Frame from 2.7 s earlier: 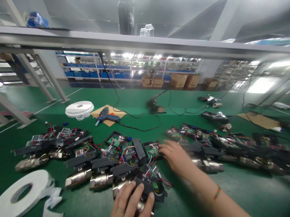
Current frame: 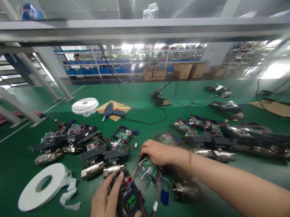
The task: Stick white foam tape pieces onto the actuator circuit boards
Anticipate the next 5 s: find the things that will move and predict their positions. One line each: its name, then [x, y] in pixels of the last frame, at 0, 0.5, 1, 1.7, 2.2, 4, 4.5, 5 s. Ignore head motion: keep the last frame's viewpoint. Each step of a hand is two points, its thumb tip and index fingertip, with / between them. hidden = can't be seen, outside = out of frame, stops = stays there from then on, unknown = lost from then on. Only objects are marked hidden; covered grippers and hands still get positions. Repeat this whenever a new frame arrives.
white foam tape roll: [43, 186] [43, 186] [43, 186] [43, 186] [43, 186] [50, 174] [53, 176] [46, 181]
valve actuator with wired circuit board cover: [131, 193] [130, 193] [129, 195] [128, 195] [124, 195] [126, 192] stops
right hand: [150, 156]/[140, 157] [175, 187]/[166, 185] [161, 202]/[160, 194] [163, 180]/[156, 175] [163, 178]/[160, 179] unknown

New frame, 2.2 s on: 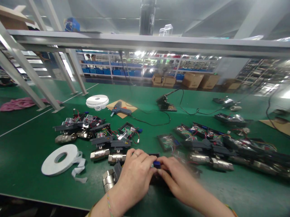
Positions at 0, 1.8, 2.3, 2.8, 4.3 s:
white foam tape roll: [60, 159] [67, 152] [68, 154] [64, 156] [134, 153]
left hand: [153, 169]/[158, 162] [86, 142]/[69, 147] [75, 156]/[70, 151] [69, 157]/[67, 150] [147, 165]/[153, 151]

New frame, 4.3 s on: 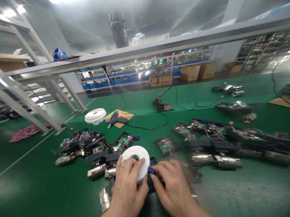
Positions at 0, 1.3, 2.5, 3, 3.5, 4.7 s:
white foam tape roll: [135, 163] [52, 184] stops
valve actuator with wired circuit board cover: [119, 193] [119, 193] [133, 181] stops
left hand: [141, 176]/[145, 160] [134, 214]/[140, 199] [131, 181]/[145, 171] [132, 179]/[144, 173] [133, 181]/[143, 175] [142, 172]/[147, 176]
right hand: [156, 172]/[151, 174] [151, 166]/[149, 167] [151, 164]/[146, 167] [148, 171]/[149, 173] [149, 175]/[150, 175] [151, 176]/[149, 177]

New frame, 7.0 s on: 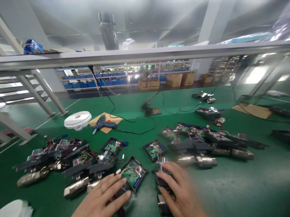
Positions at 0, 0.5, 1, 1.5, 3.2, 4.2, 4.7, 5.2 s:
valve actuator with wired circuit board cover: [167, 182] [169, 179] [169, 177] [169, 175] hidden hidden hidden hidden
valve actuator with wired circuit board cover: [120, 192] [136, 181] [129, 181] [140, 177] [136, 185] stops
valve actuator with wired circuit board cover: [101, 167] [101, 167] [101, 167] [101, 167] [85, 199] [88, 202] [89, 203] [88, 206]
left hand: [118, 207]/[130, 193] [147, 174]/[142, 159] [130, 179]/[130, 163] [151, 177]/[150, 159] [93, 204]/[99, 187] [85, 179]/[93, 181] [98, 177]/[103, 171] [105, 169]/[103, 172]
right hand: [165, 186]/[158, 176] [168, 187]/[162, 179] [172, 160]/[165, 156] [161, 152]/[163, 150] [123, 168]/[118, 167] [123, 172]/[120, 169] [113, 170]/[105, 167] [107, 169]/[105, 165]

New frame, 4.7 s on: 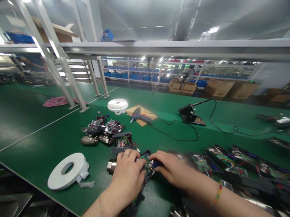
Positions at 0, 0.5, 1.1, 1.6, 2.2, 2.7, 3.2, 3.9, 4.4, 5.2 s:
white foam tape roll: [67, 171] [67, 171] [67, 171] [67, 171] [67, 171] [67, 171] [71, 166] [71, 167] [140, 149] [139, 150]
left hand: [142, 169]/[147, 165] [147, 163]/[146, 165] [149, 162]/[151, 160] [148, 162]/[149, 160] [148, 163]/[149, 161] [147, 164]/[149, 156] [86, 161]/[74, 162] [80, 169]/[79, 163] [148, 157]/[149, 150] [148, 156]/[150, 150]
right hand: [158, 169]/[149, 162] [152, 166]/[149, 159] [154, 168]/[153, 167] [158, 165]/[152, 162] [149, 165]/[152, 168] [147, 164]/[147, 166] unknown

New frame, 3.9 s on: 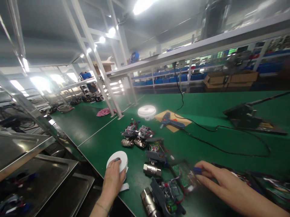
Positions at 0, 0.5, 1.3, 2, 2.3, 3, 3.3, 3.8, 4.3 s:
white foam tape roll: [117, 164] [175, 157] [173, 158] [177, 154] [162, 156] [117, 164] stops
valve actuator with wired circuit board cover: [167, 194] [167, 194] [167, 194] [167, 194] [167, 194] [172, 192] [171, 191] [178, 189] [175, 188]
left hand: [123, 167]/[122, 162] [185, 167]/[186, 160] [185, 166]/[187, 160] [190, 163]/[188, 149] unknown
right hand: [197, 174]/[194, 177] [199, 174]/[194, 174] [199, 173]/[194, 172] [199, 166]/[203, 173] [199, 166]/[200, 169] [199, 167]/[196, 168] [203, 178]/[200, 179] [199, 195]/[195, 194] [201, 199]/[198, 204]

